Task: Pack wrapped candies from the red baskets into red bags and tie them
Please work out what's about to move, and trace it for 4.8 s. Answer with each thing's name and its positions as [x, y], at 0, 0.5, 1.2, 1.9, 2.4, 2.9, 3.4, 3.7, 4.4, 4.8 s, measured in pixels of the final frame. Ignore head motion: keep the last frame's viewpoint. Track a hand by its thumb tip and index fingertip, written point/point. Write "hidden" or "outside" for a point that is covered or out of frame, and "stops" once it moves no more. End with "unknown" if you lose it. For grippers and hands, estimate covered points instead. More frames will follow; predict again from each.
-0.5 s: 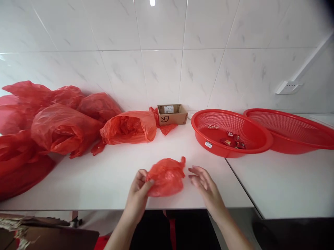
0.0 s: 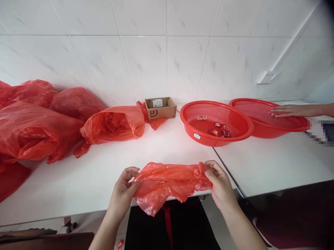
small red plastic bag: [170, 184] [178, 176] [176, 184] [164, 168] [168, 170] [177, 170] [198, 213] [186, 205] [181, 191] [184, 184]
red candy packet with gold lettering: [215, 132] [215, 132] [215, 132] [215, 132] [215, 132] [215, 132] [214, 139] [213, 142] [181, 160] [164, 193]
left hand: [143, 177]/[139, 171] [159, 178]/[153, 162] [165, 161]/[164, 175] [126, 153]/[131, 157] [166, 164]/[166, 161] [149, 162]/[158, 155] [154, 185]/[160, 175] [148, 183]/[151, 174] [151, 188]/[152, 172] [153, 188]/[150, 170]
right hand: [204, 167]/[204, 168] [203, 167]/[199, 162] [202, 179]/[197, 174] [193, 176]/[190, 171] [188, 179]/[184, 182] [199, 169]/[186, 158] [201, 150]/[198, 134] [203, 137]/[200, 129] [182, 150]/[173, 146] [205, 139]/[203, 129]

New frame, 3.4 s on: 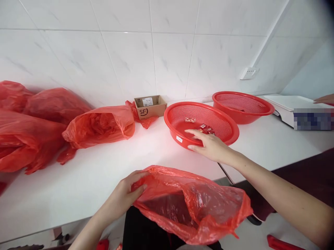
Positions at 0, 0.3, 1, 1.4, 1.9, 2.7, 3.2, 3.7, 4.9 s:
small red plastic bag: [190, 204] [180, 199] [174, 186] [177, 179] [177, 179] [168, 183] [170, 181] [169, 180] [168, 183]
red candy packet with gold lettering: [202, 134] [202, 137] [170, 155] [157, 189] [157, 191] [153, 195] [154, 196] [155, 194] [154, 197]
dark red wrapped candy: hidden hidden hidden hidden [198, 130] [169, 174] [172, 172] stops
small dark red wrapped candy: hidden hidden hidden hidden [193, 135] [171, 158] [151, 177] stops
red and white wrapped candy: hidden hidden hidden hidden hidden [200, 135] [204, 135] [206, 134] [190, 137]
left hand: [147, 184]/[153, 174] [140, 183]/[144, 173] [144, 186]/[145, 171] [145, 187]/[143, 170] [144, 187]/[142, 169] [140, 183]/[138, 167] [140, 184]/[137, 167] stops
right hand: [191, 144]/[187, 130] [193, 132]/[189, 125] [171, 146]/[163, 143] [195, 134]/[192, 125] [193, 135]/[195, 134] [173, 167]/[166, 171] [180, 143]/[170, 139] [208, 143]/[203, 137] [181, 128]/[179, 125]

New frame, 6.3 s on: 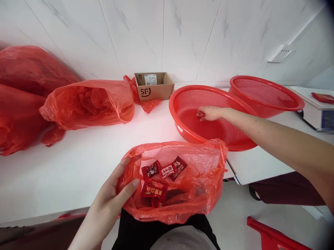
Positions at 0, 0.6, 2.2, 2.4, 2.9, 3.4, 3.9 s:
small red plastic bag: [174, 182] [169, 181] [156, 171] [148, 193] hidden [147, 236] [144, 184]
slim red candy with pale lettering: [200, 115] [146, 196] hidden hidden hidden hidden hidden
right hand: [201, 122]/[197, 117] [190, 134]/[187, 125] [247, 57]/[224, 69] [233, 71]/[223, 87] unknown

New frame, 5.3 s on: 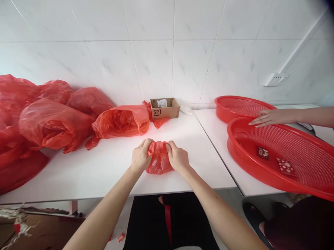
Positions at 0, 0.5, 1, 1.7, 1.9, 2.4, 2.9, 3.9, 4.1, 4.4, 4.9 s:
small red plastic bag: [159, 158] [164, 154] [166, 154] [159, 143] [159, 142] [170, 139] [173, 142] outside outside outside hidden
left hand: [147, 150]/[153, 145] [152, 143]/[156, 142] [157, 141]/[158, 141] [138, 126]/[137, 137] [136, 126]/[137, 137] [164, 140]/[157, 128] [171, 141]/[169, 142] outside outside [38, 141]/[41, 139] unknown
right hand: [169, 145]/[168, 147] [171, 138]/[170, 141] [172, 136]/[171, 140] [178, 125]/[181, 134] [183, 122]/[184, 133] [186, 125]/[182, 129] [178, 132]/[177, 131] [175, 139]/[175, 138] [174, 139]/[174, 139] stops

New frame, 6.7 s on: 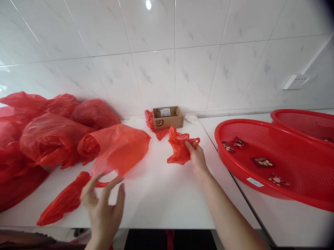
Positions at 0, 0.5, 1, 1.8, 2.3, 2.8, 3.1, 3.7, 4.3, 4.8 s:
large red bag of spare bags: [117, 148] [120, 143] [120, 145] [127, 126] [124, 128] stops
small red plastic bag: [180, 147] [175, 150] [171, 153] [170, 151] [162, 149] [170, 158] [157, 153] [158, 155] [159, 162] [166, 160]
crumpled red plastic bag: [64, 199] [64, 199] [104, 183] hidden hidden hidden hidden hidden hidden hidden
left hand: [125, 188]/[123, 176] [138, 158]/[128, 149] [102, 193]/[104, 191] [131, 144]/[128, 138] [154, 148]/[156, 151] [133, 147]/[132, 153] [178, 155]/[171, 146] [167, 146]/[168, 151] [123, 168]/[115, 157] [138, 153]/[144, 148]
right hand: [186, 141]/[186, 145] [181, 144]/[183, 149] [177, 147]/[179, 152] [178, 147]/[184, 155] [182, 144]/[181, 148] [203, 137]/[200, 141] [186, 141]/[181, 144] [168, 157]/[166, 158] [180, 172]/[168, 159] [183, 206]/[185, 192]

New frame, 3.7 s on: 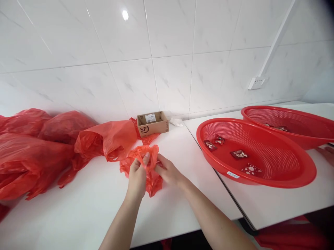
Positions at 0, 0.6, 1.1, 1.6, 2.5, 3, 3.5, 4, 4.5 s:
small red plastic bag: [142, 165] [145, 172] [152, 169] [169, 192] [172, 220] [166, 220] [163, 215] [161, 203] [161, 203]
dark red picture candy packet: [239, 154] [239, 154] [239, 154] [239, 154] hidden hidden [225, 160] [159, 186] [149, 199]
red candy packet with white dots: [251, 169] [251, 169] [251, 169] [251, 169] [251, 169] [251, 169] [220, 172] [173, 175] [158, 207]
left hand: [150, 154]/[153, 159] [104, 186]/[95, 176] [123, 166]/[129, 159] [142, 191]/[149, 192] [140, 205]/[139, 204] [137, 201]/[139, 192] [134, 198]/[138, 183] [132, 202]/[136, 175] [133, 206]/[137, 177]
right hand: [153, 166]/[151, 166] [167, 179]/[155, 167] [172, 213]/[174, 198] [183, 198]/[170, 184] [212, 162]/[204, 148] [229, 170]/[228, 169] [229, 168]/[226, 163] [167, 184]/[163, 178] [170, 166]/[167, 161]

